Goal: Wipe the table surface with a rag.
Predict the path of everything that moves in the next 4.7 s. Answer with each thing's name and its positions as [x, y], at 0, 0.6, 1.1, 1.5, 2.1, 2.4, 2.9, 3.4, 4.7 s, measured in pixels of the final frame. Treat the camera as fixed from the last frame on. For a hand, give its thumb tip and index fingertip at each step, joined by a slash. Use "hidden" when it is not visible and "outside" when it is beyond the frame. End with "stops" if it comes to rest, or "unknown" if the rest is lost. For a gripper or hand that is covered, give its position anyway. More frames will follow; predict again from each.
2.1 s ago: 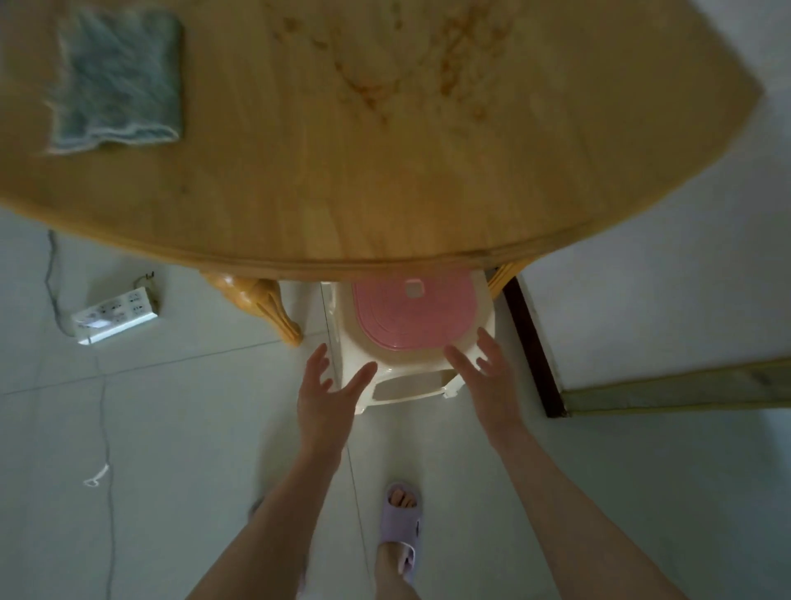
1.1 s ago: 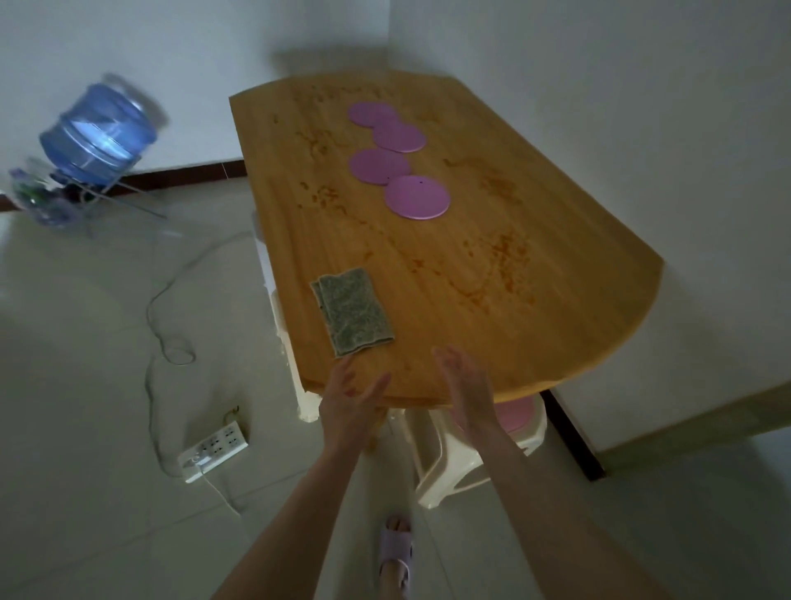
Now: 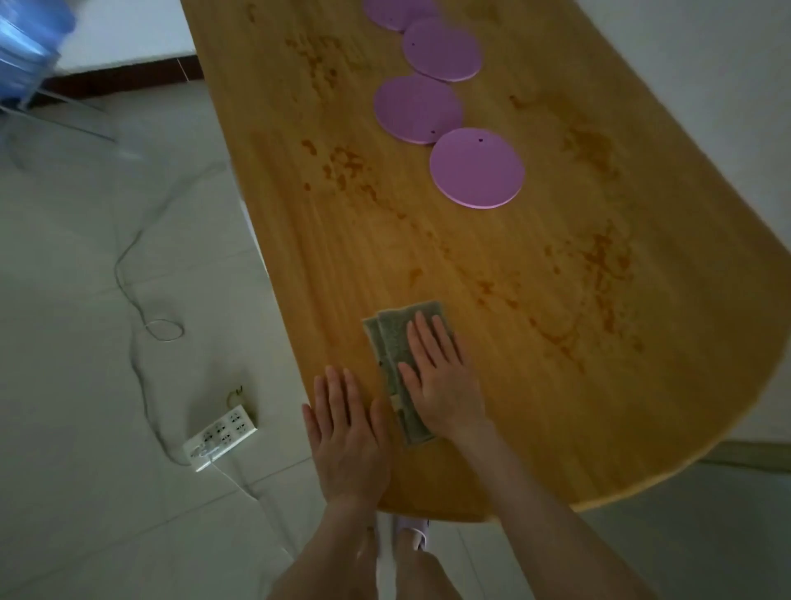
gray-green folded rag: [413, 365] [442, 351] [467, 311] [506, 322] [574, 301] [559, 312] [560, 271] [616, 277] [607, 206]
left hand: [374, 397]/[345, 374] [393, 366]/[363, 334] [406, 341]/[370, 313] [408, 341]/[370, 311] [503, 315]/[475, 290] [505, 315]/[476, 289] [510, 313]/[476, 288] [513, 314]/[477, 289] [535, 220]/[510, 191]
right hand: [404, 358]/[417, 319] [418, 340]/[430, 309] [440, 298]/[455, 271] [478, 310]/[495, 282] [549, 286]/[561, 258] [532, 297]/[543, 271] [539, 255]/[551, 228] [592, 259]/[611, 235] [583, 189]/[603, 173]

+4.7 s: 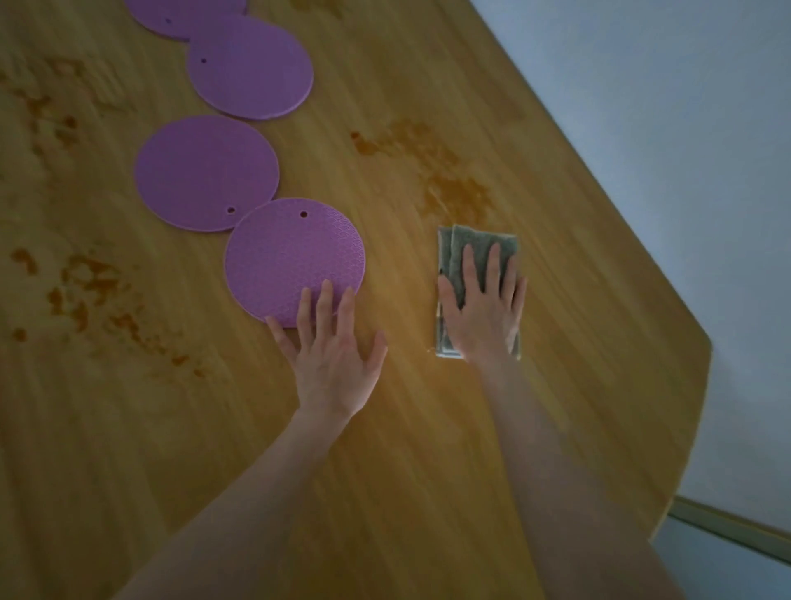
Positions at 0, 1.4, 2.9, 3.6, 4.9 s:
gray-green folded rag: [478, 291] [408, 173] [441, 218] [521, 336] [398, 516]
left hand: [379, 330]/[345, 289] [359, 244]/[328, 201] [361, 246]/[331, 205] [360, 257]/[335, 211] [242, 494]/[236, 439]
right hand: [443, 276]/[473, 244] [374, 159]/[390, 129] [406, 201]/[431, 173] [491, 311]/[522, 280] [350, 488]/[404, 435]

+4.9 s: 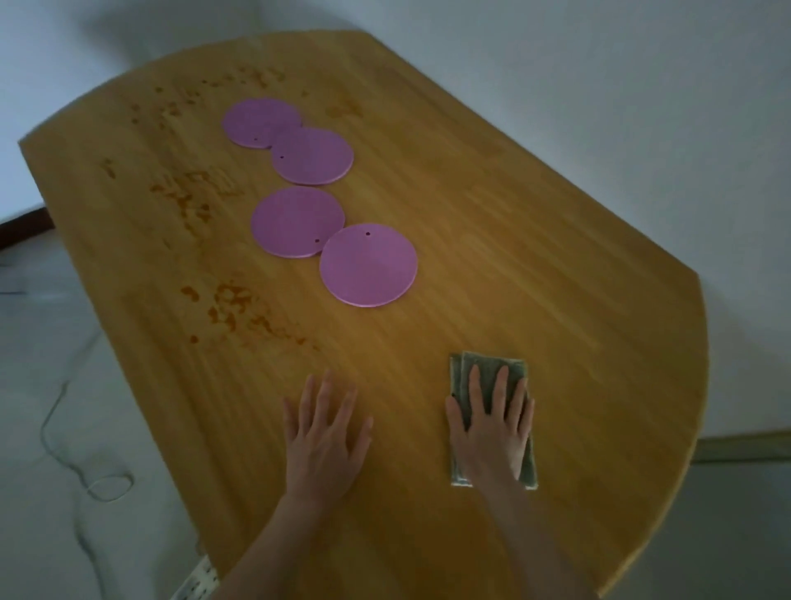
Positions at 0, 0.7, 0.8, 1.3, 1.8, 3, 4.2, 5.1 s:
gray-green folded rag: [491, 417] [374, 433] [367, 451] [281, 392] [240, 311] [200, 283] [193, 274] [149, 183]
left hand: [370, 420]/[353, 392] [280, 428]/[285, 397] [280, 431]/[285, 395] [171, 340]/[180, 324] [147, 283]/[166, 262] [122, 243]/[136, 223] [126, 247]/[137, 228] [88, 159]/[108, 138]
right hand: [450, 398]/[479, 362] [354, 402]/[393, 380] [346, 414]/[391, 397] [253, 359]/[299, 343] [223, 282]/[270, 276] [191, 257]/[230, 247] [184, 248]/[220, 238] [142, 166]/[175, 159]

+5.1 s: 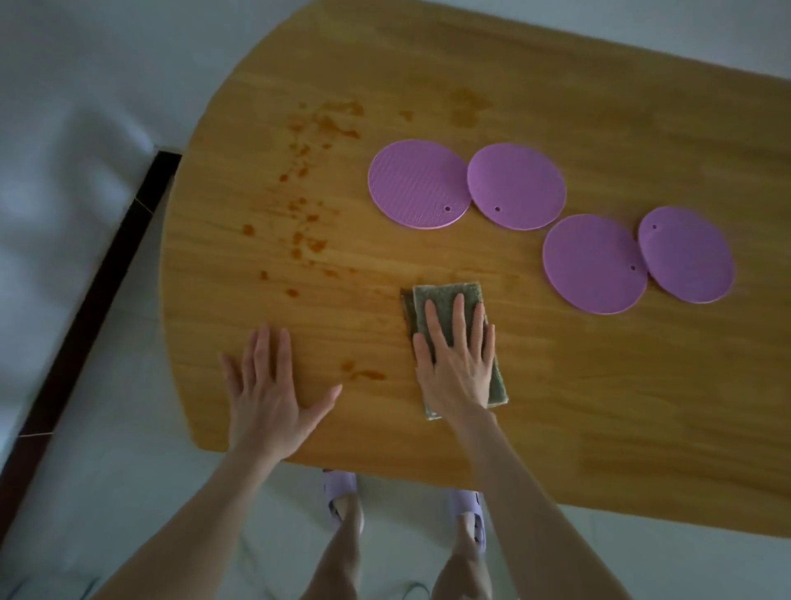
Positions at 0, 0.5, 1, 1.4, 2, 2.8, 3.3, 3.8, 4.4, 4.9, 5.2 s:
gray-green folded rag: [454, 348] [429, 345] [413, 359] [361, 368] [349, 301] [263, 255] [281, 230] [322, 201] [296, 171] [344, 129] [324, 119]
left hand: [338, 383]/[282, 339] [338, 383]/[282, 339] [331, 384]/[283, 340] [299, 389]/[251, 357] [297, 387]/[251, 356] [274, 355]/[223, 341] [280, 354]/[224, 334] [265, 239]/[226, 214] [264, 230]/[237, 210] [283, 170]/[259, 150] [283, 171]/[259, 154]
right hand: [417, 336]/[432, 299] [396, 331]/[410, 294] [379, 347]/[390, 310] [323, 367]/[328, 326] [311, 296]/[317, 261] [221, 258]/[222, 229] [241, 231]/[244, 199] [290, 187]/[302, 162] [259, 156]/[268, 133] [313, 108]/[328, 90] [290, 102]/[304, 82]

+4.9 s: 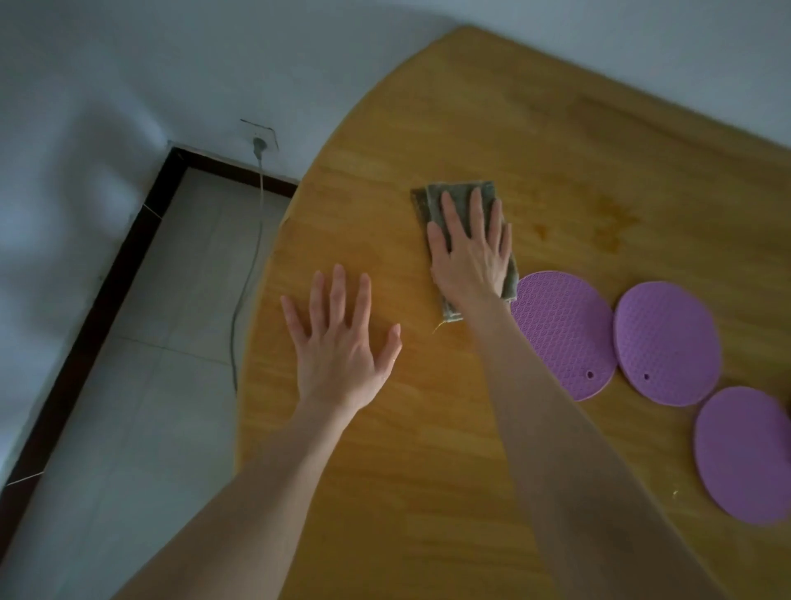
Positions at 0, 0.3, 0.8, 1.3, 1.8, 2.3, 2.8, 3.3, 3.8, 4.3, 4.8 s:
gray-green folded rag: [466, 249] [444, 233] [492, 225] [545, 216] [612, 219] [613, 227] [456, 231] [412, 358] [454, 484] [459, 483] [506, 428]
left hand: [399, 319]/[361, 274] [399, 320]/[360, 277] [401, 322]/[362, 279] [570, 314]/[490, 257] [565, 316]/[485, 266] [567, 313]/[486, 260] [399, 361]/[342, 313] [362, 454]/[309, 399] [345, 451]/[312, 407] [456, 423]/[452, 384] [432, 384]/[426, 374]
right hand: [434, 221]/[450, 190] [406, 210]/[420, 176] [462, 199]/[482, 171] [513, 196]/[525, 168] [587, 194]/[603, 169] [583, 201]/[601, 182] [416, 213]/[424, 181] [369, 350]/[367, 305] [417, 484]/[403, 427] [505, 484]/[514, 455] [566, 420]/[565, 414]

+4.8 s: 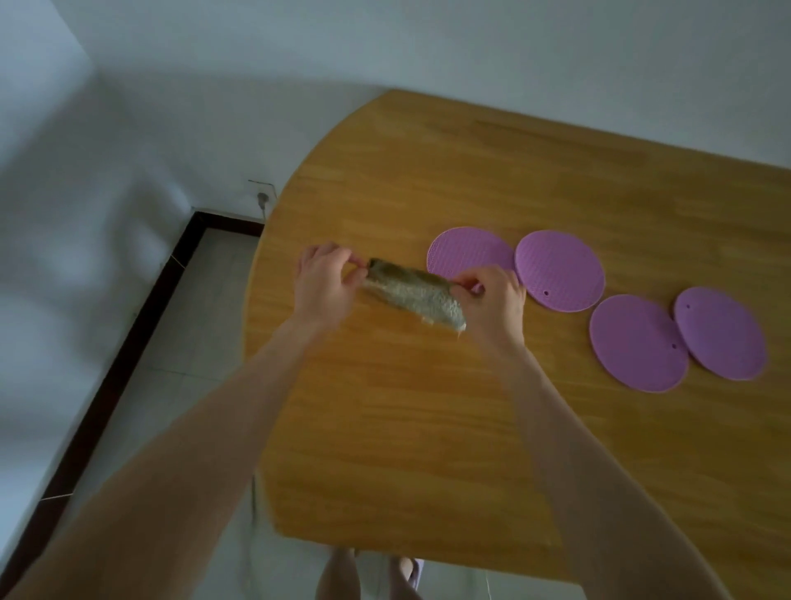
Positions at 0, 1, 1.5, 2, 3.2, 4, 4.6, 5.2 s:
gray-green folded rag: [415, 293] [397, 382] [385, 340] [342, 305] [322, 380] [467, 457] [496, 434] [503, 488]
left hand: [360, 263]/[359, 262] [321, 409]/[295, 383] [320, 409]/[294, 383] [296, 392]/[281, 374] [317, 270]/[315, 246] [366, 343]/[344, 309] [407, 420]/[383, 386] [408, 425]/[386, 389]
right hand: [454, 283]/[453, 281] [351, 406]/[344, 366] [340, 343]/[342, 307] [295, 304]/[302, 273] [274, 391]/[276, 354] [414, 460]/[417, 415] [446, 423]/[456, 384] [452, 491]/[457, 444]

